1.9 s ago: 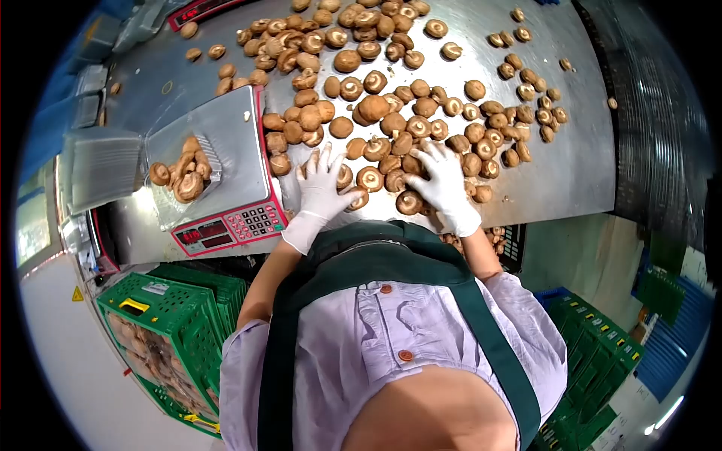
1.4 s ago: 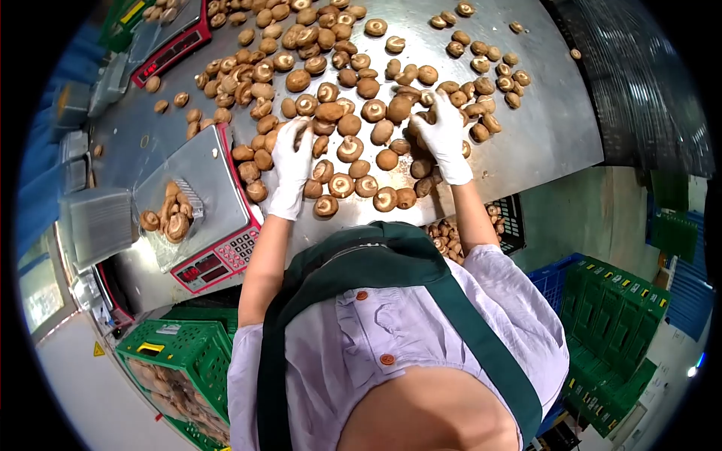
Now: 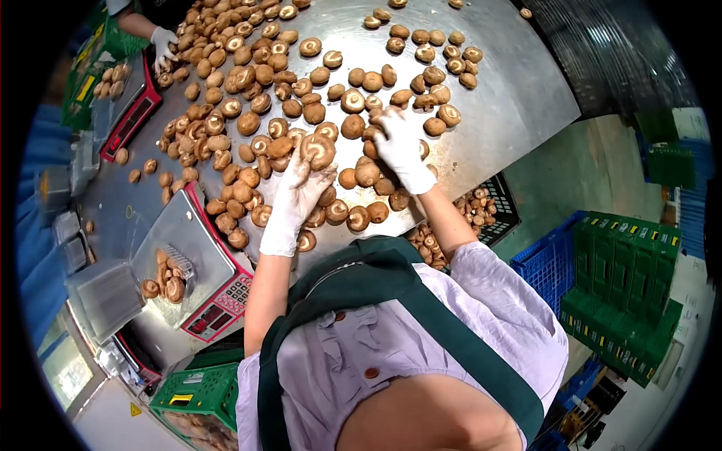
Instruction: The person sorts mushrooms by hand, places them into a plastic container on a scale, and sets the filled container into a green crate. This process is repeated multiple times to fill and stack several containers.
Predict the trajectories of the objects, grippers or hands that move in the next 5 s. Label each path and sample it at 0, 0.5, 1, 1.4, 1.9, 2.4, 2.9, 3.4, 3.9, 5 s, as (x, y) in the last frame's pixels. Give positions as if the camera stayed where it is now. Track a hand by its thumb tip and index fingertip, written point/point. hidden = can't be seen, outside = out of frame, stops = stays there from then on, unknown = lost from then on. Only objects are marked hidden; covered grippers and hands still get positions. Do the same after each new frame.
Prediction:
large brown shiitake mushroom: (317, 151) (299, 209) (310, 213) (331, 214) (322, 216) (318, 224) (321, 209) (331, 203) hidden (144, 325)
brown shiitake mushroom: hidden (407, 111) (400, 114) (338, 184) (320, 185) (324, 193) (327, 180) (335, 170) (291, 196) (146, 312)
tan shiitake mushroom: hidden hidden hidden hidden hidden (474, 51) (472, 47) (430, 67) (296, 175) (142, 312)
left hand: (305, 164)/(310, 140) (285, 191)/(293, 185) (307, 193)/(319, 184) (333, 190)/(334, 168) (319, 196)/(316, 169) (310, 186)/(327, 180) (310, 170)/(333, 174) (328, 175)/(330, 155) (313, 191)/(288, 174) (141, 321)/(134, 317)
right hand: (375, 136)/(377, 123) (409, 119)/(413, 109) (402, 117)/(410, 108) (353, 187)/(345, 167) (430, 82)/(439, 69) (446, 70)/(446, 64) (469, 48)/(475, 50) (446, 63)/(420, 69) (300, 151)/(304, 156) (309, 170)/(298, 139)

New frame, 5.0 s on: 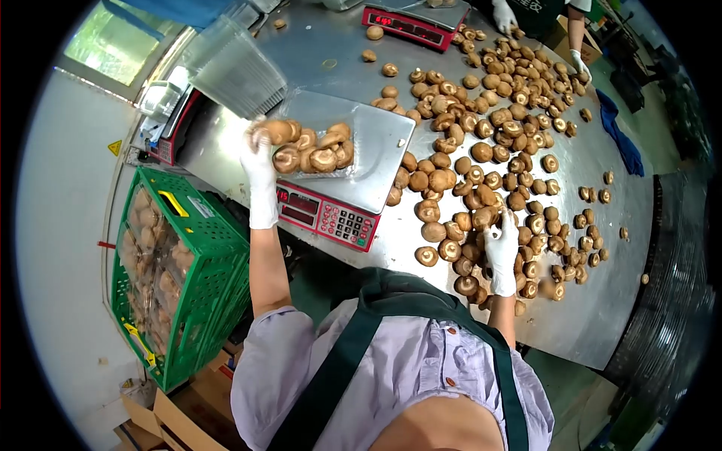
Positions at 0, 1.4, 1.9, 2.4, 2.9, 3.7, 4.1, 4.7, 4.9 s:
clear plastic clamshell container with mushrooms: (314, 150) (322, 146) (330, 149) (327, 148) (331, 149) stops
round brown shiitake mushroom: hidden hidden (435, 114) (413, 96) (433, 110) (310, 129) (310, 129) (300, 126) (299, 128)
left hand: (266, 129)/(261, 118) (312, 151)/(306, 117) (326, 168)/(320, 136) (299, 143)/(293, 123) (309, 143)/(304, 112) (273, 147)/(268, 119) (269, 126)/(268, 107) (303, 137)/(297, 114) (306, 146)/(300, 117)
right hand: (486, 228)/(505, 207) (422, 186)/(431, 173) (427, 120)/(431, 114) (409, 97)/(413, 94) (447, 104)/(431, 103) (353, 115)/(352, 94) (409, 143)/(413, 132) (362, 132)/(367, 116) (361, 138)/(360, 126)

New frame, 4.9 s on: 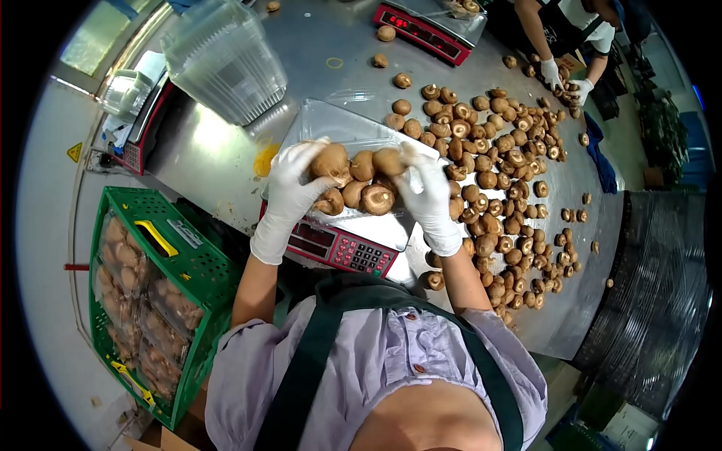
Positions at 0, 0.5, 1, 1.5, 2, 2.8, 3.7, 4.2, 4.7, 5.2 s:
clear plastic clamshell container with mushrooms: (355, 184) (355, 184) (354, 185) (357, 179) (358, 222) (327, 196) (113, 330) (108, 349) hidden hidden
empty clear plastic clamshell container: hidden hidden hidden hidden hidden hidden hidden hidden (230, 54) outside
left hand: (340, 185)/(329, 146) (272, 122)/(270, 111) (265, 108)/(282, 94) (316, 218)/(314, 209) (314, 210)/(309, 192) (297, 260)/(295, 196) (100, 327)/(104, 330) (85, 170)/(79, 160) (210, 55)/(209, 43) (266, 61)/(273, 55)
right hand: (398, 178)/(399, 165) (446, 173)/(441, 163) (444, 175)/(439, 165) (411, 206)/(408, 199) (421, 211)/(421, 206) (352, 267)/(351, 246) (362, 252)/(356, 241) (375, 246)/(371, 237) (433, 261)/(432, 254) (430, 270)/(429, 264)

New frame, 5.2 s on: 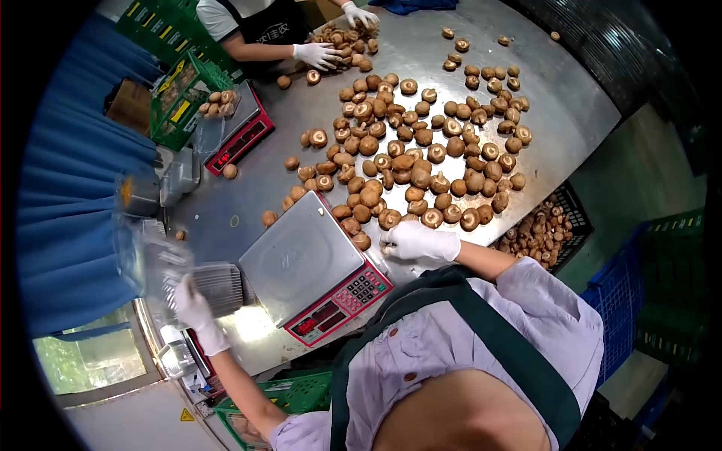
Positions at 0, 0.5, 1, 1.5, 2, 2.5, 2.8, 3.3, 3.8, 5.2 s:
empty clear plastic clamshell container: (158, 265) (279, 266) stops
left hand: (191, 283)/(189, 278) (311, 299)/(296, 289) (395, 211)/(374, 192) (429, 221)/(418, 207) (429, 218)/(419, 204) (408, 215)/(400, 204) (403, 215)/(398, 205) stops
right hand: (387, 252)/(387, 248) (406, 255)/(408, 252) (420, 234)/(413, 225) (433, 178)/(433, 175) (431, 181)/(432, 179) (431, 179)/(432, 177) (429, 179)/(430, 176) (402, 171)/(406, 168) (351, 172)/(341, 162) (468, 36)/(458, 37)

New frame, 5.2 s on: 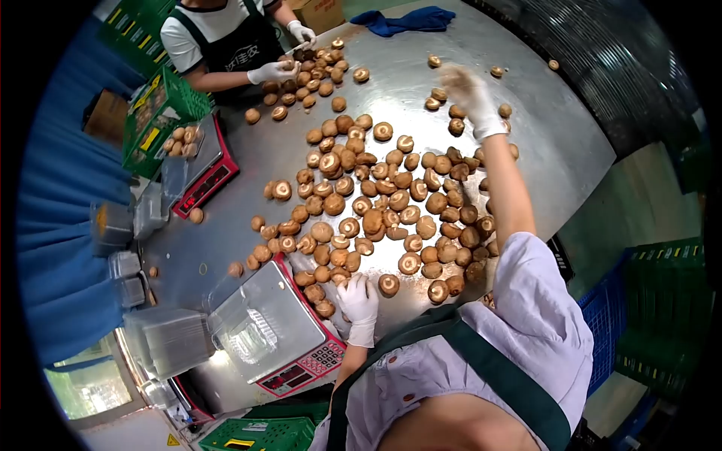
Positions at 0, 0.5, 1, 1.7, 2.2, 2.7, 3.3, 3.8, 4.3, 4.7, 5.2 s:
left hand: (368, 282)/(366, 277) (367, 281)/(366, 276) (367, 282)/(365, 277) (366, 283)/(365, 277) (306, 222)/(295, 213) (360, 261)/(333, 244) stops
right hand: (457, 78)/(445, 78) (379, 197)/(378, 180) (379, 196)/(378, 182) (379, 196)/(378, 181) (368, 101)/(367, 111) (383, 204)/(383, 180) (385, 199)/(385, 179) stops

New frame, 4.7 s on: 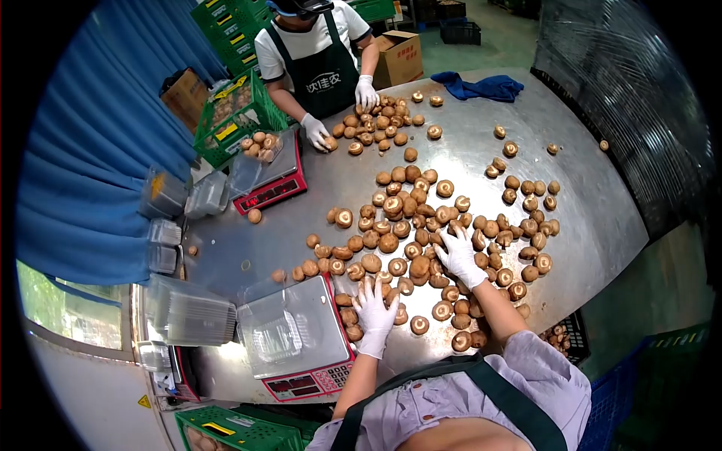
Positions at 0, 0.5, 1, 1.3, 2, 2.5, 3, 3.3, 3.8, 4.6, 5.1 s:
brown shiitake mushroom: hidden hidden hidden hidden (549, 263) (540, 218) (537, 222) hidden hidden hidden hidden

